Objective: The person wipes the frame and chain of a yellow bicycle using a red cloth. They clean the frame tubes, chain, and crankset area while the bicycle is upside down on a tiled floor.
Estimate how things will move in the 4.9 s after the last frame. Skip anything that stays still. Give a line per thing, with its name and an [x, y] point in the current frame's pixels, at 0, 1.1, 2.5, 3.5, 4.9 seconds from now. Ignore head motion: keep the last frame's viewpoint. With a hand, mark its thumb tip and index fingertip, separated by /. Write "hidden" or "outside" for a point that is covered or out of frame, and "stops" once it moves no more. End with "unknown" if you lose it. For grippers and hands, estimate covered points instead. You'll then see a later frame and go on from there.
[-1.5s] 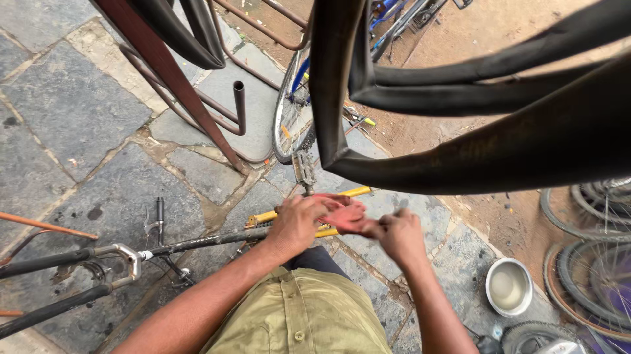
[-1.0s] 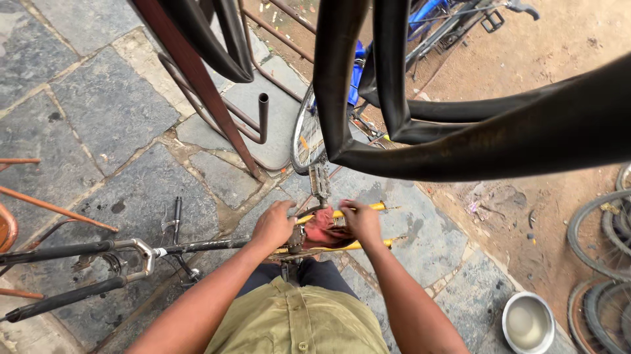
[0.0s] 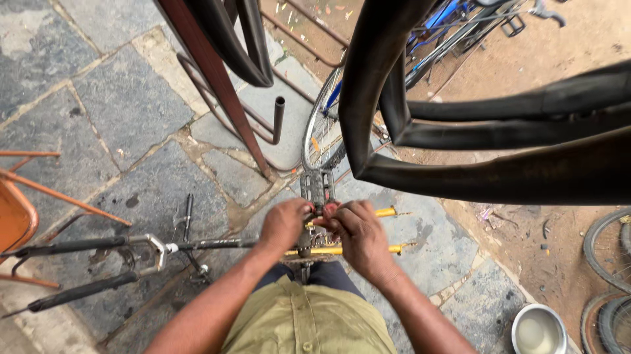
red cloth: [325, 213] [322, 215] [290, 213] [305, 213] [260, 204]
black bicycle pedal with crank arm: [317, 187] [311, 190] [335, 185] [316, 186] [318, 184]
left hand: [308, 205]/[308, 205] [315, 200]/[313, 205] [317, 210]/[312, 211] [287, 206]/[281, 214] [321, 204]/[316, 207]
right hand: [339, 217]/[339, 217] [332, 214]/[334, 215] [348, 199]/[346, 203] [326, 210]/[322, 214] [332, 217]/[327, 208]

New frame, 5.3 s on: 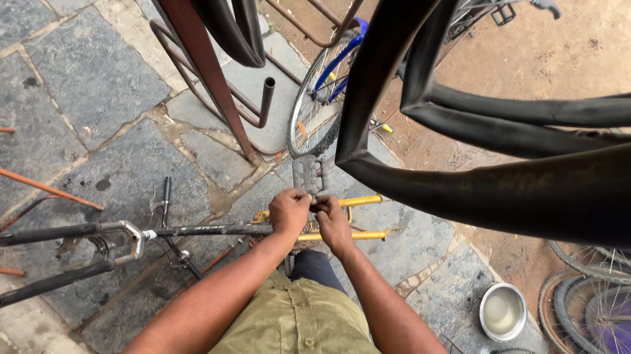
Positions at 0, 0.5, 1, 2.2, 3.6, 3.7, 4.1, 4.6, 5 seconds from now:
red cloth: [263, 198] [282, 202] [228, 216] [240, 220] [265, 189] [269, 187] [282, 196] [299, 217] [273, 191]
black bicycle pedal with crank arm: [311, 175] [320, 172] [322, 174] [318, 175] [319, 176] [320, 175] [336, 177] [317, 177] [323, 175]
left hand: [310, 194]/[306, 197] [300, 214]/[299, 215] [170, 198]/[184, 197] [311, 201]/[310, 200] [309, 203]/[305, 203] [316, 206]/[310, 204] [319, 220]/[311, 220] [305, 206]/[308, 196] [307, 211]/[304, 211]
right hand: [323, 211]/[319, 199] [315, 208]/[326, 196] [327, 195]/[331, 200] [322, 194]/[317, 190] [330, 195]/[329, 190] [333, 203]/[337, 192] [347, 193]/[344, 195] [311, 198]/[309, 201] [322, 198]/[322, 193]

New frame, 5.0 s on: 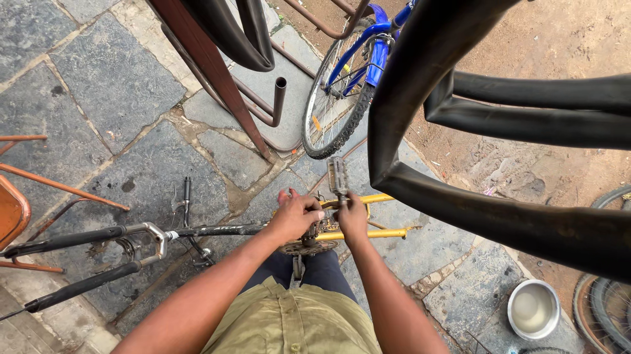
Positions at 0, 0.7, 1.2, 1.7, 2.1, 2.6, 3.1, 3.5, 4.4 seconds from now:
red cloth: [287, 196] [310, 227] [306, 223] [150, 193] [159, 213] [265, 218] [255, 215] [276, 190] [320, 213]
black bicycle pedal with crank arm: [338, 176] [335, 176] [344, 176] [348, 176] [350, 176] [351, 175] [352, 176] [349, 176] [328, 177]
left hand: [323, 216]/[319, 215] [318, 201]/[323, 188] [310, 216]/[305, 218] [134, 176]/[85, 160] [192, 207]/[193, 194] [249, 228]/[255, 221] [260, 223]/[256, 208] [281, 202]/[280, 189] [315, 208]/[322, 191]
right hand: [337, 200]/[338, 194] [333, 196]/[327, 198] [340, 204]/[336, 200] [372, 208]/[369, 201] [361, 203]/[362, 195] [349, 196]/[356, 194] [365, 193]/[367, 199] [406, 208]/[401, 208] [335, 211]/[333, 205]

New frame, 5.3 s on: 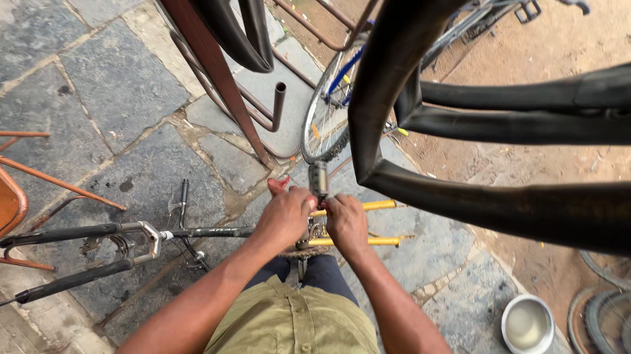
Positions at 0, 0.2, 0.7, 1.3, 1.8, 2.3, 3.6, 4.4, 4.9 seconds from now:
red cloth: [282, 186] [276, 195] [257, 217] [268, 221] [299, 235] [274, 224] [251, 265] [285, 224] [243, 227]
black bicycle pedal with crank arm: [318, 178] [311, 180] [305, 174] [321, 180] [321, 180] [321, 180] [321, 180] [330, 176] [332, 180]
left hand: [310, 205]/[307, 205] [304, 201]/[304, 199] [302, 202]/[302, 204] [295, 250]/[294, 242] [274, 231]/[269, 234] [315, 198]/[312, 204] [242, 268]/[236, 273] [274, 221]/[272, 220] [275, 219]/[277, 220]
right hand: [327, 204]/[325, 202] [326, 208]/[328, 209] [319, 211]/[321, 210] [306, 254]/[304, 231] [342, 222]/[340, 229] [320, 202]/[318, 203] [317, 271]/[321, 269] [345, 209]/[339, 207] [329, 219]/[325, 217]

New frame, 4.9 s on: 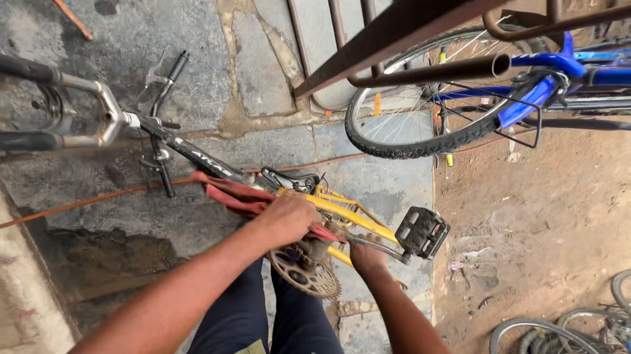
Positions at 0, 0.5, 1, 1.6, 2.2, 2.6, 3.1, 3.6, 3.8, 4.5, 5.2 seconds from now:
red cloth: [251, 200] [130, 106] [294, 196] [291, 240] [295, 245] [338, 264] outside [103, 226] [137, 241] [199, 266] outside
left hand: [299, 216]/[300, 217] [183, 138]/[178, 136] [302, 204]/[302, 185] [300, 288]/[301, 274] [302, 295]/[305, 277] [314, 247]/[312, 246] outside [219, 298]/[192, 252] [218, 296]/[200, 252] [212, 297]/[193, 277] outside
right hand: [350, 241]/[345, 233] [341, 239]/[354, 213] [341, 227]/[343, 218] [342, 261]/[344, 256] [343, 271]/[348, 273] [375, 335]/[379, 331] [364, 271]/[360, 252] [327, 251]/[316, 242] [338, 264]/[328, 250] [410, 301]/[419, 284] outside

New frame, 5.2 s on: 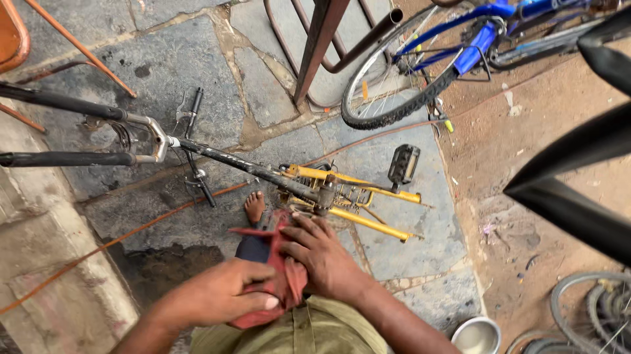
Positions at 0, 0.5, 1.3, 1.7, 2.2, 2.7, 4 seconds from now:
red cloth: [276, 270] [258, 215] [307, 185] [271, 163] [272, 171] [284, 179] [284, 196]
left hand: [261, 296]/[257, 288] [196, 205]/[194, 201] [313, 185]/[322, 176] [270, 159]/[276, 159] [254, 167]/[262, 163] [271, 170]/[283, 169] [245, 187]/[251, 188]
right hand: [299, 281]/[291, 244] [337, 265]/[341, 260] [393, 208]/[393, 207] [352, 199]/[353, 199] [356, 211]/[358, 215] stops

